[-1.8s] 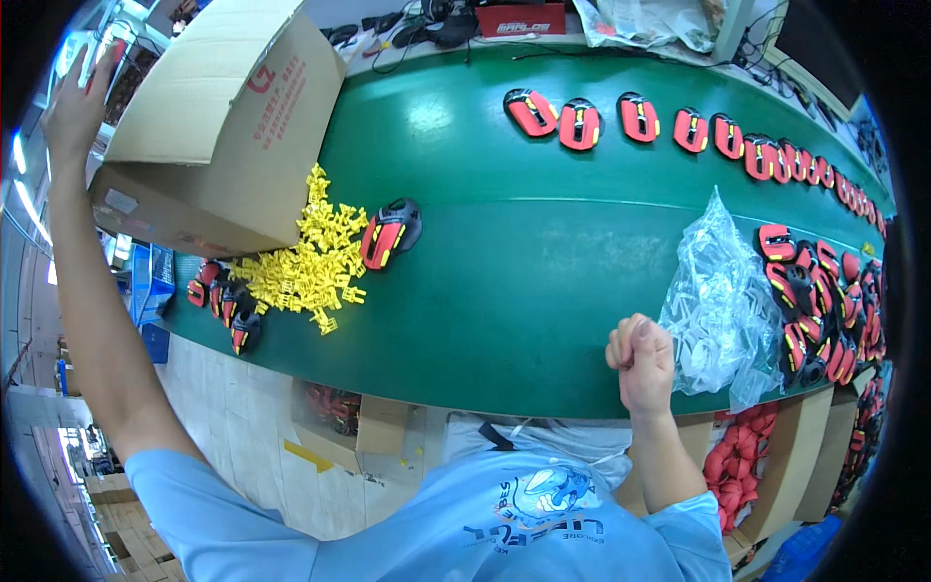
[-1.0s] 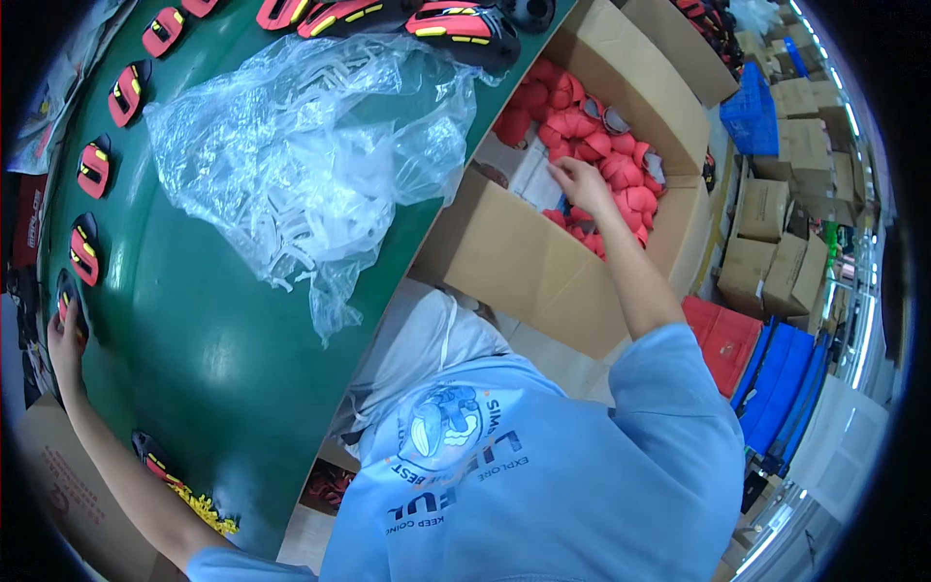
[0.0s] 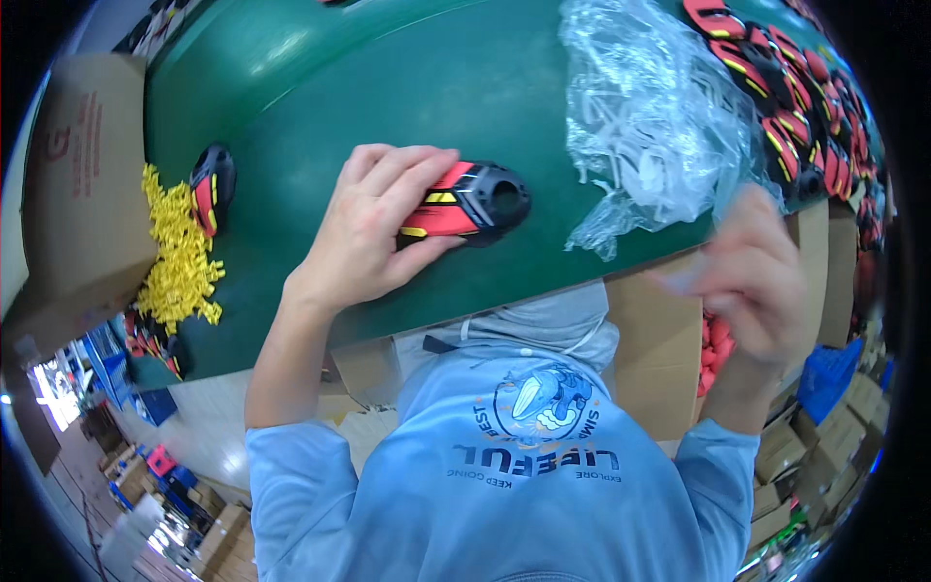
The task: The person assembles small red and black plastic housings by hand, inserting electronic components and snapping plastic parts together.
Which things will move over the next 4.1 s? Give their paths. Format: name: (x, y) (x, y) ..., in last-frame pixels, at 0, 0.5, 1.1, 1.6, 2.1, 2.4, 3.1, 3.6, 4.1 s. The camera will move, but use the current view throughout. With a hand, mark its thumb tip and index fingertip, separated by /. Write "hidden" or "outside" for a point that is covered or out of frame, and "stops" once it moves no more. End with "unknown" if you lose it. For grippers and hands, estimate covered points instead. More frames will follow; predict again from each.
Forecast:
red and black mouse housing: (458, 202) (466, 226) (475, 227) (473, 227) (477, 214) (492, 239) (491, 239) hidden hidden
red curved plastic cover: (684, 276) (500, 227) (503, 220) (505, 219) (506, 210) (510, 231) (506, 230) hidden hidden
left hand: (444, 235)/(452, 154) (447, 260)/(443, 183) (450, 261)/(449, 183) (484, 276)/(467, 174) (501, 254)/(476, 166) (499, 275)/(478, 180) (494, 263)/(487, 193) unknown
right hand: (701, 290)/(699, 279) (494, 235)/(483, 186) (511, 252)/(489, 193) (513, 259)/(494, 197) (521, 244)/(503, 184) (531, 266)/(514, 212) (699, 80)/(670, 198) (486, 208)/(520, 247) (596, 284)/(606, 290)

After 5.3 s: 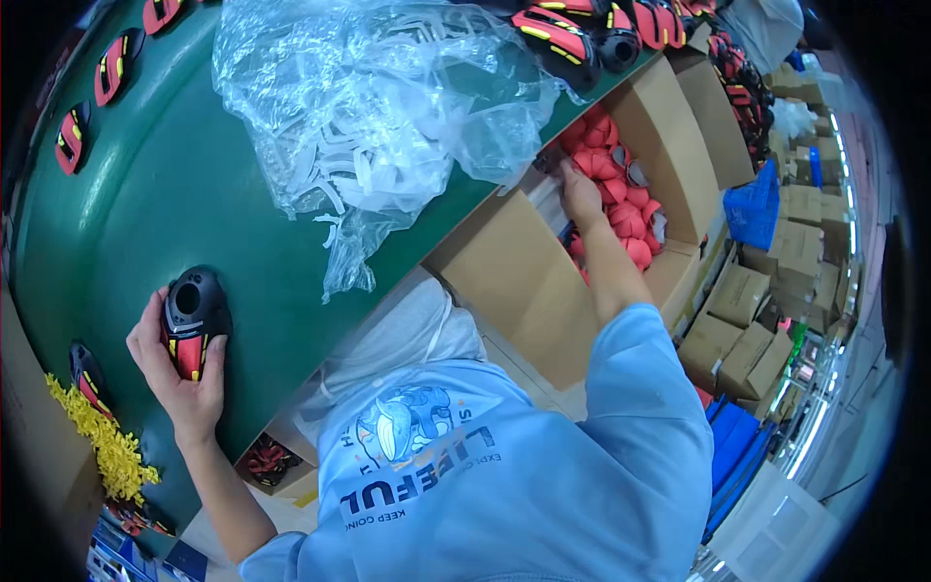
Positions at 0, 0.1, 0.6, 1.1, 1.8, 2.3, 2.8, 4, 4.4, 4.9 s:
red and black mouse housing: (193, 323) (194, 322) (195, 337) (218, 329) (228, 355) (220, 350) (245, 356) (251, 357) (146, 436) hidden
red curved plastic cover: hidden hidden (530, 186) (240, 282) (246, 319) (240, 317) (273, 326) hidden (155, 407) hidden
left hand: (207, 334)/(157, 292) (208, 334)/(160, 292) (213, 346)/(169, 301) (256, 337)/(207, 299) (267, 358)/(192, 314) (259, 348)/(188, 311) (293, 368)/(225, 319) (286, 352)/(235, 311) (198, 438)/(134, 416) unknown
right hand: (563, 179)/(560, 163) (562, 175)/(564, 164) (559, 183)/(552, 144) (255, 283)/(281, 262) (280, 351)/(227, 308) (272, 331)/(227, 302) (306, 343)/(258, 308) (171, 357)/(212, 350) (185, 276)/(264, 304) (276, 250)/(328, 278)

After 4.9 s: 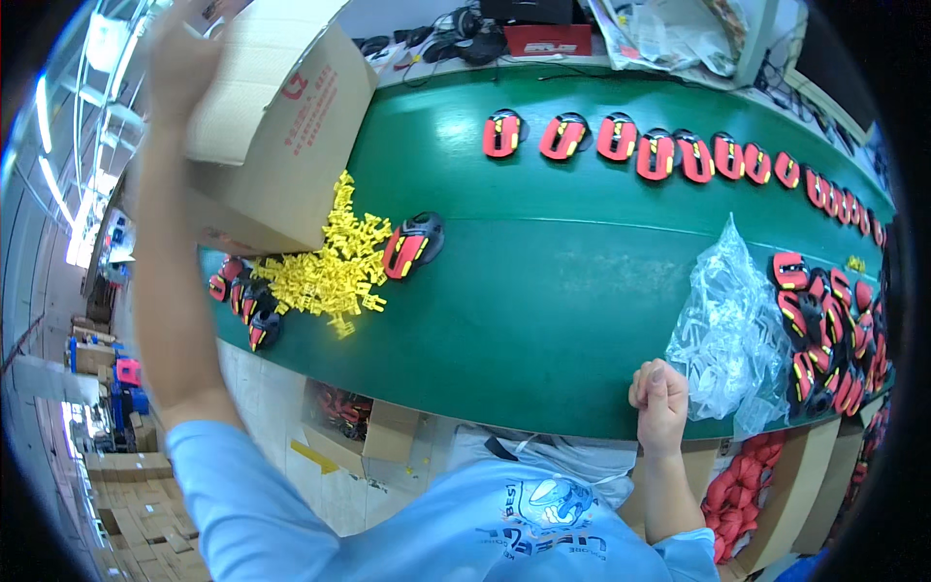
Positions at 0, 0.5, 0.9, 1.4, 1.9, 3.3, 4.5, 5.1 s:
red and black mouse housing: (503, 134) (435, 100) (502, 263) (551, 329) (589, 343) (587, 362) (598, 359) (587, 351)
red curved plastic cover: hidden hidden hidden hidden (713, 409) (618, 364) (620, 361) (607, 351)
left hand: (235, 8)/outside (448, 102)/(427, 98) (476, 266)/(498, 218) (534, 342)/(566, 295) (575, 361)/(607, 313) (566, 382)/(596, 328) (605, 394)/(621, 334) (595, 374)/(604, 323)
right hand: (654, 365)/(643, 399) (737, 479)/(732, 483) (700, 415)/(707, 413) (695, 419)/(698, 415) (711, 432)/(716, 413) (611, 391)/(616, 346) (617, 388)/(630, 340) (780, 323)/(730, 375)

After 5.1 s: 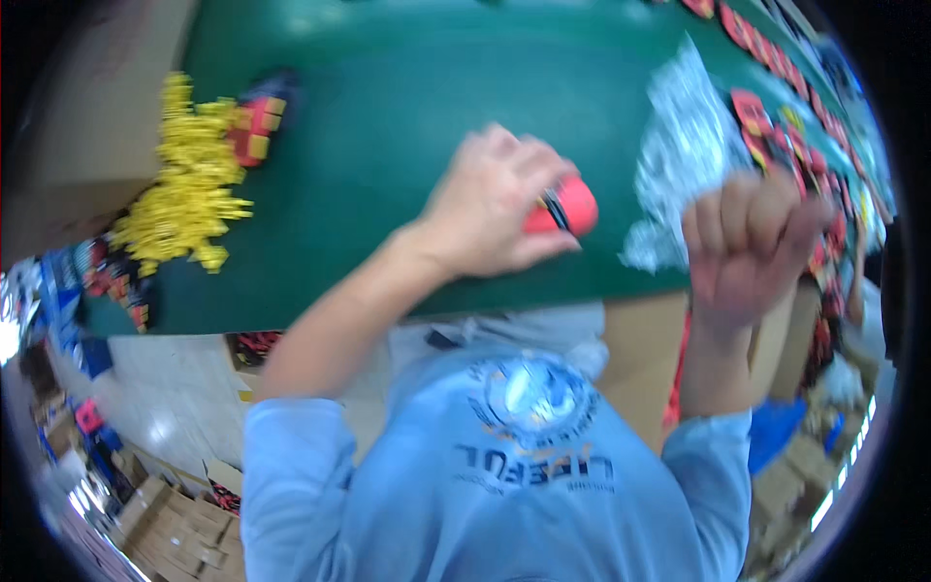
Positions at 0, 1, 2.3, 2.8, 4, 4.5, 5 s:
red and black mouse housing: hidden outside (580, 216) (569, 225) (571, 216) (581, 225) (545, 205)
red curved plastic cover: hidden hidden (670, 241) (630, 230) (611, 218) (611, 227) (600, 214)
left hand: (564, 236)/(568, 171) outside (559, 245)/(590, 171) (566, 255)/(594, 175) (573, 252)/(598, 179) (595, 253)/(606, 197) (569, 248)/(582, 163)
right hand: (821, 192)/(756, 240) (704, 304)/(675, 328) (690, 269)/(707, 226) (651, 246)/(648, 205) (607, 255)/(613, 204) (750, 251)/(748, 235) (774, 242)/(718, 276)

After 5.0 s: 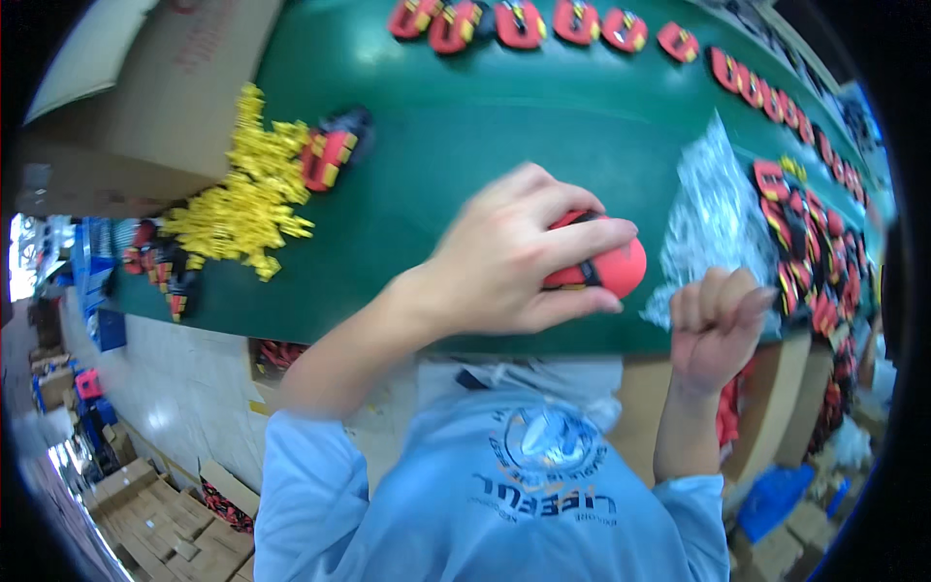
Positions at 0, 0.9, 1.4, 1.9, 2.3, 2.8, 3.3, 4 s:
red and black mouse housing: (415, 15) (373, 32) (364, 112) (450, 195) (560, 249) (560, 257) (567, 257) (556, 251)
red curved plastic cover: hidden hidden hidden (668, 397) (751, 396) (619, 238) (603, 260) (596, 250)
left hand: (592, 294)/(608, 219) (374, 14)/outside (410, 124)/(430, 59) (477, 223)/(514, 169) (550, 266)/(589, 215) (544, 277)/(584, 221) (547, 280)/(583, 220) (561, 281)/(585, 220)
right hand: (776, 290)/(724, 324) (737, 411)/(720, 415) (688, 379)/(695, 386) (667, 392)/(680, 394) (755, 393)/(752, 390) (644, 228)/(629, 208) (633, 234)/(615, 222) (594, 277)/(597, 227)

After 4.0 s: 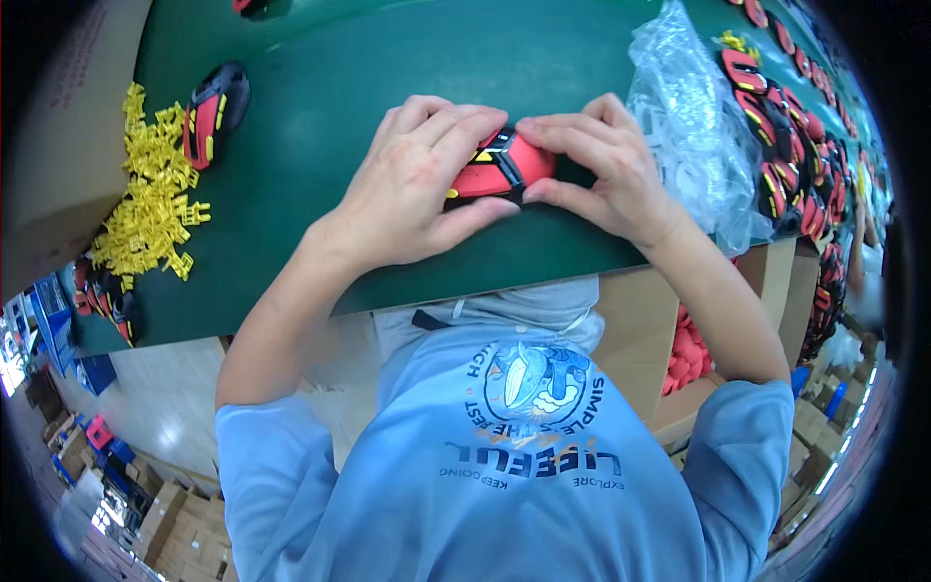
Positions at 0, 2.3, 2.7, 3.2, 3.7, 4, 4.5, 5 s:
red and black mouse housing: hidden (517, 140) (508, 136) (513, 161) (511, 164) (504, 161) (553, 188) (510, 163)
red curved plastic cover: hidden hidden hidden (700, 248) (569, 156) (579, 161) (559, 145) (558, 164)
left hand: (495, 202)/(513, 124) (467, 166)/(499, 72) (483, 167)/(497, 75) (485, 189)/(512, 101) (493, 199)/(520, 112) (517, 171)/(522, 132) (455, 208)/(463, 94) (494, 199)/(515, 120)
right hand: (537, 192)/(531, 131) (637, 339)/(636, 334) (645, 333)/(646, 329) (720, 253)/(712, 237) (590, 129)/(570, 138) (594, 180)/(574, 149) (564, 186)/(555, 116) (552, 200)/(552, 127)

